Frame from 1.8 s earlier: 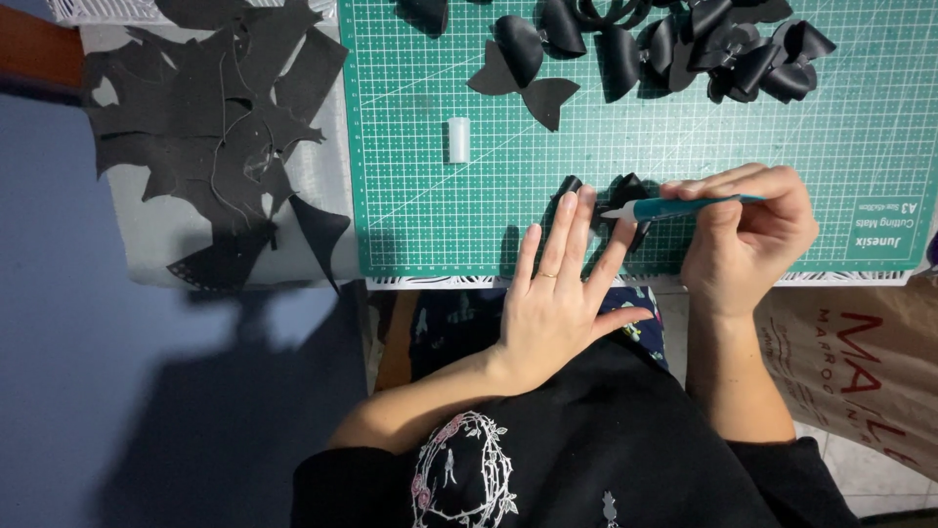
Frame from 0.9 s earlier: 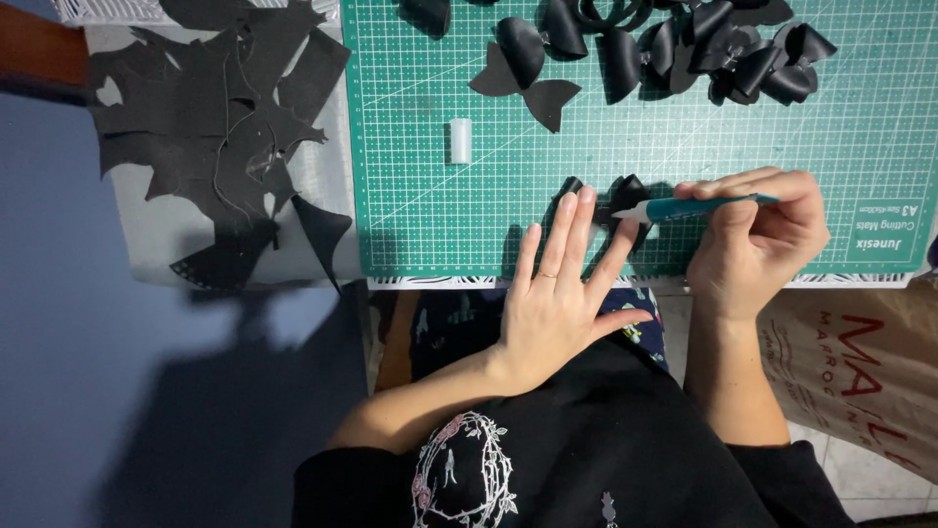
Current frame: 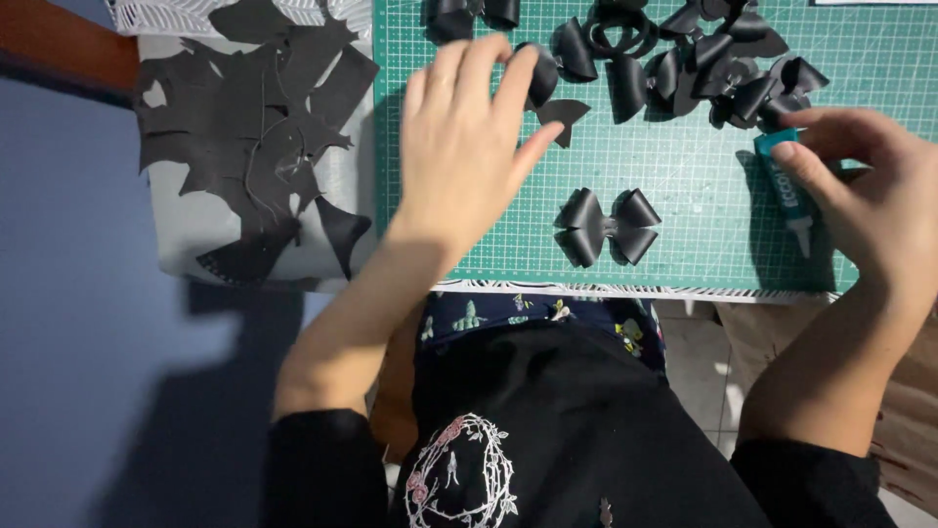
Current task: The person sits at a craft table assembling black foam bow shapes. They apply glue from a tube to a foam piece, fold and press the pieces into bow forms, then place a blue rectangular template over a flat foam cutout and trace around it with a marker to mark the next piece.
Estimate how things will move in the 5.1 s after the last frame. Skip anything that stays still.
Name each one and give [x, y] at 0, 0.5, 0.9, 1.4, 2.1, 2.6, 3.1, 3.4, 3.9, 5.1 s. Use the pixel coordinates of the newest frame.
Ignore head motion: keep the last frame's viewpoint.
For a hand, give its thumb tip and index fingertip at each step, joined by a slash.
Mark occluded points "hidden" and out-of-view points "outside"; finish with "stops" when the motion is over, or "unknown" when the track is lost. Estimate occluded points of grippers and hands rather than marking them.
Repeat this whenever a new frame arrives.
black two-loop bow piece: [555, 63] [559, 49] [649, 181] [644, 191] [612, 210] stops
left hand: [558, 115]/[535, 50] [554, 89]/[560, 32] [631, 168]/[641, 144] [630, 192]/[624, 193] [599, 211]/[571, 233] [595, 214]/[567, 230] [593, 217]/[564, 230] [593, 215]/[566, 221] [580, 219]/[594, 202] [573, 248]/[604, 203]
right hand: [776, 151]/[801, 117] [789, 159]/[832, 136] [664, 224]/[712, 133] [664, 205]/[685, 150] [631, 220]/[646, 189] [627, 222]/[648, 191] [625, 224]/[648, 192] [625, 225]/[653, 190] [632, 216]/[629, 204] [618, 275]/[619, 209]

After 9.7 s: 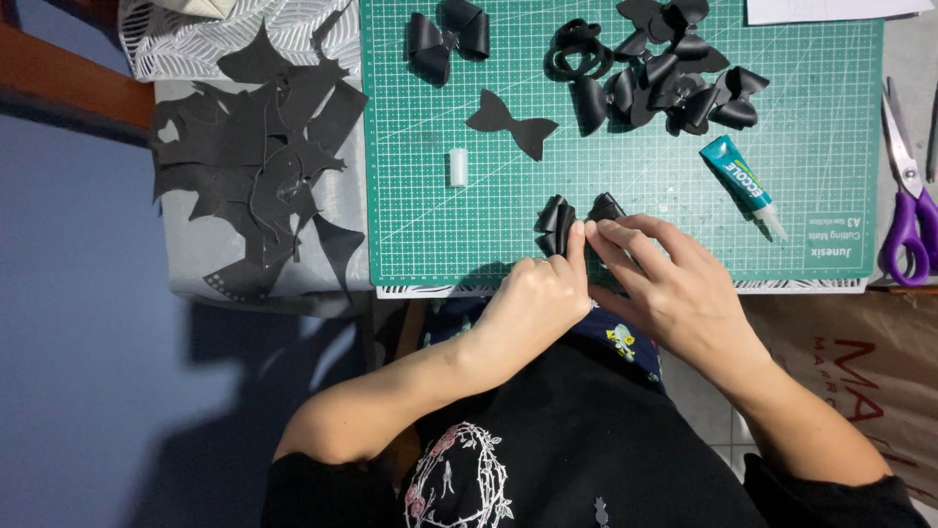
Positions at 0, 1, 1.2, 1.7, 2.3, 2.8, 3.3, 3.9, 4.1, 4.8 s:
teal glue tube: [742, 182] [742, 182] [742, 182] [742, 182] [742, 182] [742, 182] [742, 182] [742, 182] [741, 167] [716, 167]
black layered bow: [582, 227] [583, 226] [582, 226] [586, 227] [591, 245] [597, 257] [600, 264] [593, 233] [591, 235] [584, 225]
black two-loop bow piece: [583, 224] [584, 223] [583, 224] [590, 227] [593, 245] [599, 260] [602, 266] hidden hidden hidden
left hand: [559, 261]/[575, 217] [565, 261]/[575, 218] [564, 267]/[569, 218] [580, 287]/[563, 217] [551, 272]/[537, 213] [602, 271]/[598, 226] [591, 262]/[589, 218] [557, 274]/[577, 250] [564, 282]/[577, 256] [563, 276]/[568, 261]
right hand: [599, 279]/[588, 224] [603, 276]/[592, 224] [607, 279]/[596, 220] [602, 265]/[617, 224] [604, 256]/[624, 193] [607, 271]/[645, 227] [608, 270]/[653, 226] [729, 199]/[728, 177] [753, 182]/[766, 151] [734, 181]/[735, 156]

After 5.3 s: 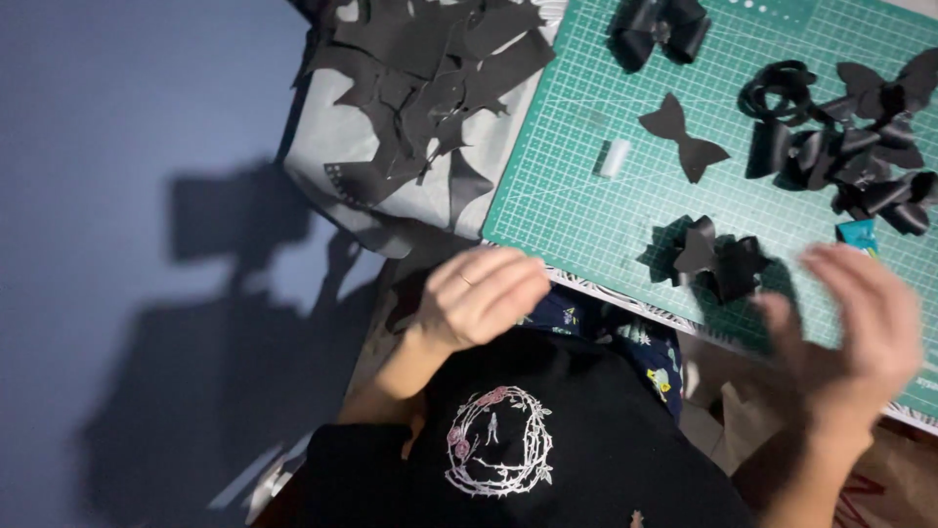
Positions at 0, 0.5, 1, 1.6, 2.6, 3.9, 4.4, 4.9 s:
black layered bow: [717, 260] [797, 255] [818, 266] [845, 274] stops
long black foam scrap: hidden hidden hidden hidden [583, 106] [676, 236] [669, 235] [644, 246]
translucent white glue cap: [613, 157] [613, 157] [613, 157] [613, 157] [773, 38] [832, 28] hidden hidden
left hand: [540, 273]/[543, 275] [458, 221]/[454, 187] [469, 154]/[451, 117] outside/[446, 8] [526, 32]/outside [615, 286]/[627, 256] [598, 270]/[615, 244] [495, 264]/[501, 241]
right hand: [778, 282]/[822, 253] [776, 286]/[788, 249] [768, 302]/[816, 260] [738, 255]/[762, 216] [795, 31]/[791, 13] unknown

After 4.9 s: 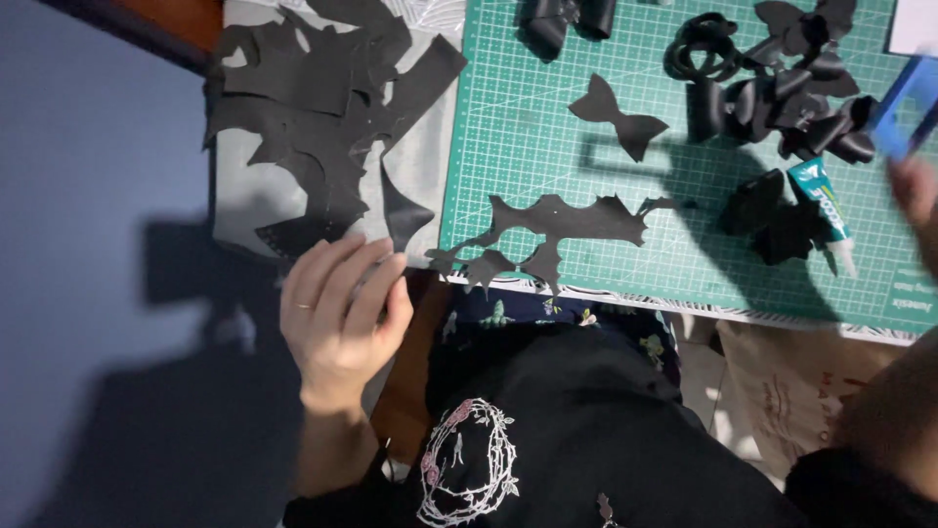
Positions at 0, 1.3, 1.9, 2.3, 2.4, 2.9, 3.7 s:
long black foam scrap: [557, 223] [546, 216] [593, 216] [608, 210] stops
blue rectangular template: [909, 107] [601, 217] [608, 221] [613, 229] stops
left hand: [414, 278]/[414, 254] [568, 268]/[564, 235] [587, 237]/[580, 187] [593, 247]/[593, 202] stops
right hand: [895, 211]/[907, 178] [634, 244]/[665, 185] [644, 255]/[687, 194] [646, 264]/[692, 205] [646, 264]/[692, 205] [644, 254]/[693, 206] [644, 257]/[697, 214]

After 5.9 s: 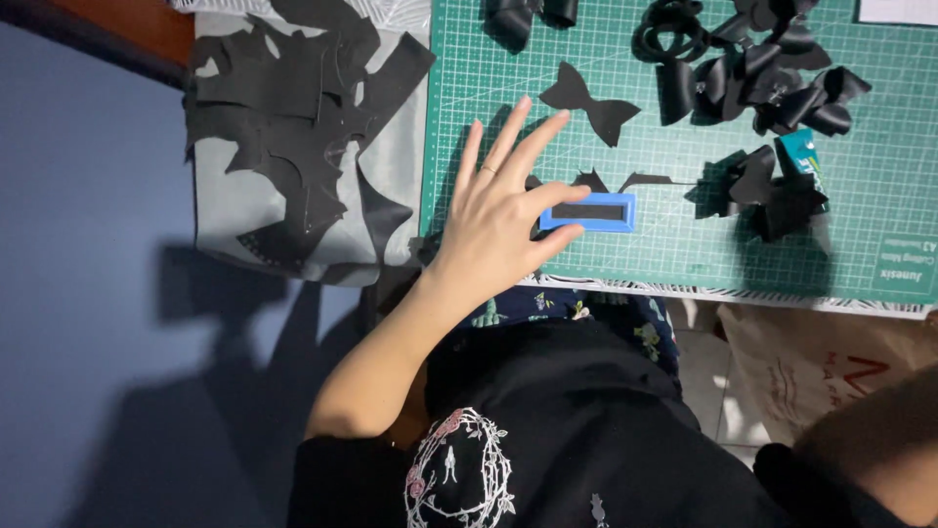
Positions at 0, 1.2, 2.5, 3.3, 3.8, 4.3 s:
white marking pencil: hidden [639, 235] [675, 230] [701, 221] [687, 227] [676, 234]
right hand: [903, 234]/[893, 210] [621, 238]/[630, 224] [655, 228]/[697, 216] [673, 219]/[724, 210] [665, 222]/[713, 215] [656, 226]/[700, 224]

